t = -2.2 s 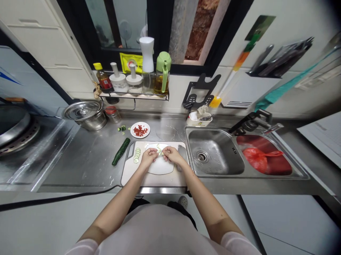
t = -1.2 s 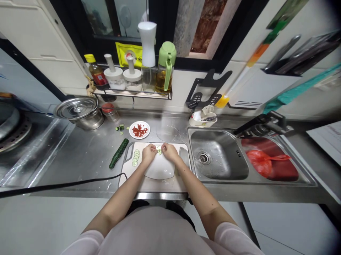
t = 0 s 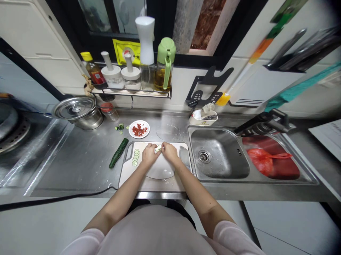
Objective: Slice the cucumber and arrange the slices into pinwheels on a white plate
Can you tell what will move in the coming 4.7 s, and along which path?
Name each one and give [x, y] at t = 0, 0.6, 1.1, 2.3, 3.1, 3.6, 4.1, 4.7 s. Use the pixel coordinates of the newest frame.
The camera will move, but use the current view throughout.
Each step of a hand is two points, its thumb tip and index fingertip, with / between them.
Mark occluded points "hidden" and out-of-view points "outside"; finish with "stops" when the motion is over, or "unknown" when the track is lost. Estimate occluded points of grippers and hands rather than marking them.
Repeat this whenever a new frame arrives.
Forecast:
thin cucumber slice: [134, 164] [134, 164] [134, 164] [134, 164] [134, 164] [134, 164] [133, 164] [145, 160]
left hand: [159, 150]/[157, 148] [158, 149]/[157, 148] [158, 149]/[157, 148] [153, 148]/[153, 147] [136, 164]/[137, 163] [136, 165]/[132, 162] [135, 165]/[131, 164] [144, 160]/[142, 159]
right hand: [163, 148]/[162, 147] [163, 148]/[162, 147] [165, 148]/[164, 148] [164, 152]/[164, 152] [164, 168]/[164, 170] [167, 168]/[166, 169] stops

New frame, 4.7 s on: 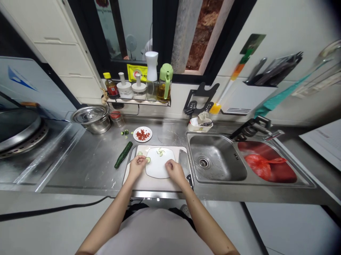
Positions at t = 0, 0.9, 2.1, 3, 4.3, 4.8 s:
thin cucumber slice: [148, 160] [160, 160] [166, 167] [171, 162] stops
left hand: [148, 158]/[145, 158] [159, 159]/[158, 158] [164, 165]/[164, 163] [168, 162]/[170, 161] stops
right hand: [167, 164]/[166, 166] [162, 159]/[162, 160] [168, 166]/[167, 168] [172, 164]/[172, 164] [173, 167]/[171, 164] [173, 167]/[171, 163]

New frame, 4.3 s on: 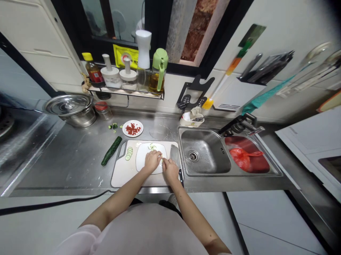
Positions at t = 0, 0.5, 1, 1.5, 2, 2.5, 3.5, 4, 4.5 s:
left hand: [161, 156]/[161, 156] [161, 155]/[161, 155] [160, 156]/[160, 155] [160, 156]/[160, 155] [159, 155]/[160, 155] [156, 155]/[157, 155] [160, 155]/[161, 155] [159, 155]/[160, 154] [136, 159]/[137, 158]
right hand: [164, 163]/[163, 159] [164, 162]/[162, 158] [164, 162]/[163, 159] [163, 162]/[163, 159] [163, 162]/[163, 161] [166, 163]/[164, 160] [164, 162]/[162, 158] [165, 160]/[163, 157] [172, 160]/[171, 158]

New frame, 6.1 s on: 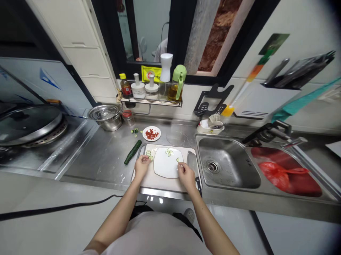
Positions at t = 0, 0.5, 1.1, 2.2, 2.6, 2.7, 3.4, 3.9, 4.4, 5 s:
thin cucumber slice: [150, 159] [162, 158] [166, 154] [168, 154] [169, 156] [169, 157] [177, 160] stops
left hand: [151, 158]/[149, 158] [161, 158]/[159, 157] [164, 151]/[165, 158] [167, 156]/[166, 158] [168, 157]/[166, 155] [170, 158]/[167, 154] [178, 159]/[175, 158] [177, 162]/[176, 162] stops
right hand: [179, 166]/[177, 165] [163, 158]/[162, 156] [169, 154]/[167, 155] [169, 157]/[168, 160] [170, 158]/[170, 161] [171, 158]/[172, 161] [178, 159]/[179, 160] [180, 161]/[179, 162] stops

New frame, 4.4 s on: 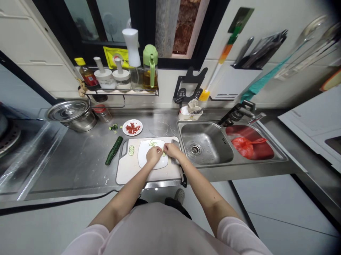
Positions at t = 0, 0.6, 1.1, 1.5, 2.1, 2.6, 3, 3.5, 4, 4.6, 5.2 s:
left hand: [162, 151]/[161, 151] [162, 152]/[161, 151] [162, 151]/[161, 151] [162, 151]/[161, 151] [162, 151]/[161, 150] [161, 151]/[161, 150] [162, 152]/[161, 151] [161, 152]/[161, 151] [134, 155]/[134, 153] [131, 154]/[129, 152] [131, 152]/[131, 152]

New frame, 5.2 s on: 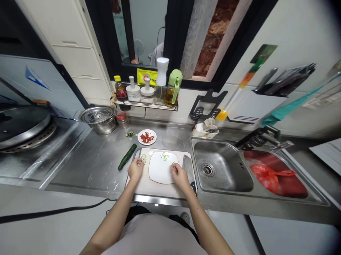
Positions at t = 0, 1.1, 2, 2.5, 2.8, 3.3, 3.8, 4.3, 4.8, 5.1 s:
thin cucumber slice: [143, 162] [158, 160] [164, 162] [165, 164] [165, 166] [167, 168] [164, 170] [164, 170] [162, 175] [162, 176]
left hand: [143, 162]/[142, 161] [157, 161]/[156, 159] [162, 161]/[163, 161] [162, 163]/[163, 163] [163, 164]/[163, 165] [164, 167]/[165, 167] [164, 167]/[162, 165] [165, 169]/[163, 164] [161, 174]/[161, 171] [159, 174]/[163, 171]
right hand: [172, 168]/[170, 169] [160, 159]/[159, 161] [166, 161]/[166, 163] [166, 162]/[166, 164] [165, 164]/[165, 166] [167, 166]/[166, 168] [166, 170]/[165, 172] [165, 170]/[165, 173] [165, 176]/[164, 178] [165, 176]/[164, 178]

